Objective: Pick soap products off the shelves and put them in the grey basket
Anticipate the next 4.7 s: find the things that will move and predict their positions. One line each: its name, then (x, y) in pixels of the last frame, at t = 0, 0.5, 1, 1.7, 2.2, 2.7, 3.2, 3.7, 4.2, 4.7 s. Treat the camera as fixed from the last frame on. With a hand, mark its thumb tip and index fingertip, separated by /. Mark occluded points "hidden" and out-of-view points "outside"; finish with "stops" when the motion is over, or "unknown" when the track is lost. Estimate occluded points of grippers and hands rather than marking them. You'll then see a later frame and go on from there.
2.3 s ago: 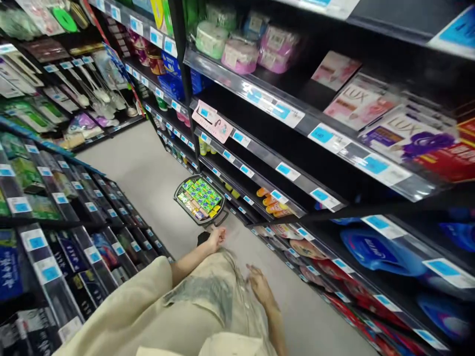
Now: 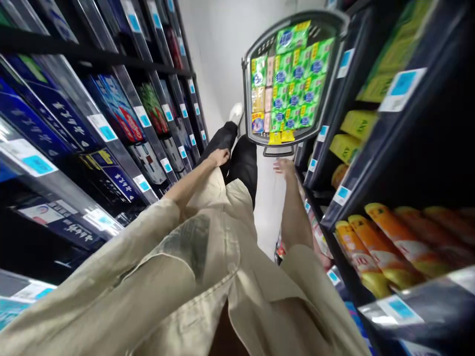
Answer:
yellow soap packet: (275, 138) (274, 139) (274, 137) (264, 135) (247, 129) (252, 124) (261, 117) (289, 184) (355, 247) (330, 270)
yellow soap packet: (287, 136) (287, 136) (287, 136) (287, 136) (288, 134) (283, 134) (273, 142) (292, 201) (317, 252) (304, 271)
left hand: (228, 158)/(228, 157) (254, 136)/(256, 134) (239, 138)/(240, 137) (254, 143)/(260, 136) (240, 137)/(242, 134) (246, 134)/(245, 132) (250, 131)/(251, 117) (280, 185)/(297, 174) outside/(402, 266) (333, 343)/(356, 271)
right hand: (276, 156)/(276, 159) (277, 143)/(275, 145) (275, 140)/(274, 143) (276, 128)/(270, 137) (287, 139)/(285, 140) (285, 137)/(282, 140) (276, 146)/(275, 149) (309, 200)/(301, 203) (373, 299)/(314, 241) (391, 347)/(365, 281)

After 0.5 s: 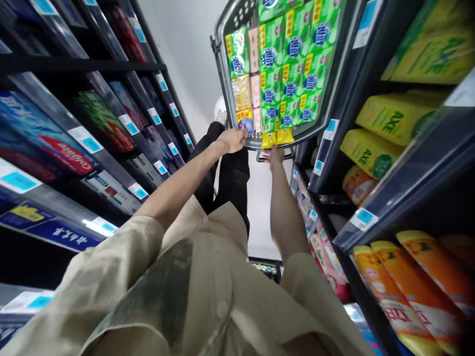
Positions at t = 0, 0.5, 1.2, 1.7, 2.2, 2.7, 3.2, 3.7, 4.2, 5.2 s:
yellow soap packet: (269, 140) (268, 139) (254, 144) (233, 133) (239, 126) (249, 116) (290, 307) hidden hidden hidden
yellow soap packet: (284, 136) (284, 136) (284, 136) (286, 133) (279, 135) (267, 151) (299, 354) hidden hidden hidden
left hand: (242, 142)/(245, 139) (224, 146)/(226, 144) (243, 152)/(250, 141) (225, 145)/(228, 139) (233, 139)/(232, 135) (236, 137)/(236, 117) (275, 267)/(305, 255) unknown
right hand: (274, 145)/(272, 147) (271, 142)/(270, 145) (268, 134)/(261, 145) (286, 139)/(283, 141) (283, 139)/(280, 143) (271, 156)/(270, 161) outside unknown

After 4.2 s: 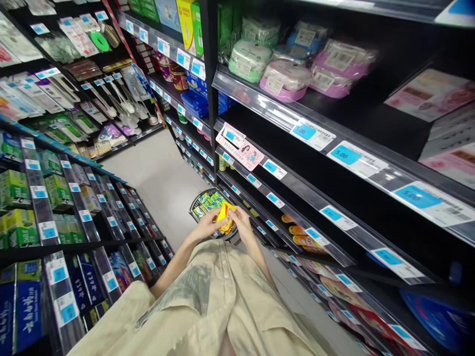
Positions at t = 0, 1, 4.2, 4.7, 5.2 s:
yellow soap packet: (226, 224) (216, 228) hidden hidden hidden
left hand: (230, 222)/(230, 213) (222, 208)/(224, 204) unknown
right hand: (229, 211)/(229, 211) (242, 213)/(240, 212) unknown

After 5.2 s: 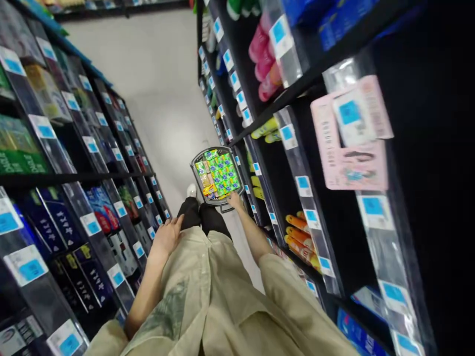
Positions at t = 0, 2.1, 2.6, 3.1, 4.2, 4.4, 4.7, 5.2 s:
yellow soap packet: hidden hidden (274, 286) (292, 330) outside (290, 354) (287, 352) (294, 348)

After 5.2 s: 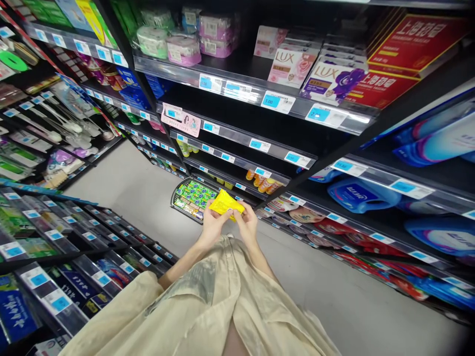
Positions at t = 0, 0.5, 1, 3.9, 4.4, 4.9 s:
left hand: (234, 211)/(219, 203) (228, 208)/(216, 199) (227, 210)/(234, 209) unknown
right hand: (234, 210)/(236, 203) (227, 214)/(233, 207) (232, 228)/(230, 228) outside outside (290, 167)/(288, 142)

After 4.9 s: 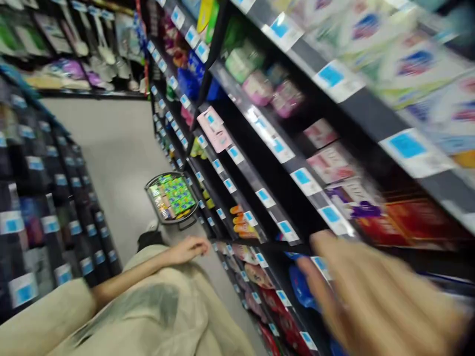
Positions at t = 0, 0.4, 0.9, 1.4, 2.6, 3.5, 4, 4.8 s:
yellow soap packet: hidden hidden hidden hidden (182, 219) (177, 200) stops
left hand: (210, 248)/(208, 255) (177, 219)/(182, 220) (140, 214)/(137, 216) (162, 235)/(146, 238) (154, 236)/(143, 229) stops
right hand: (317, 277)/(329, 255) (210, 218)/(212, 217) (184, 216)/(186, 215) (185, 215)/(186, 214) (185, 216)/(186, 214) (189, 212)/(190, 212) (186, 217)/(188, 217) (188, 203)/(190, 204)

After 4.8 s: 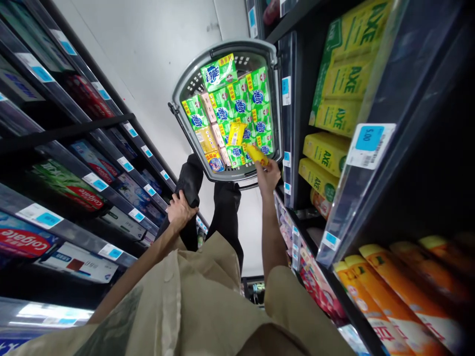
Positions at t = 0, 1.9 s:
left hand: (195, 207)/(181, 192) outside

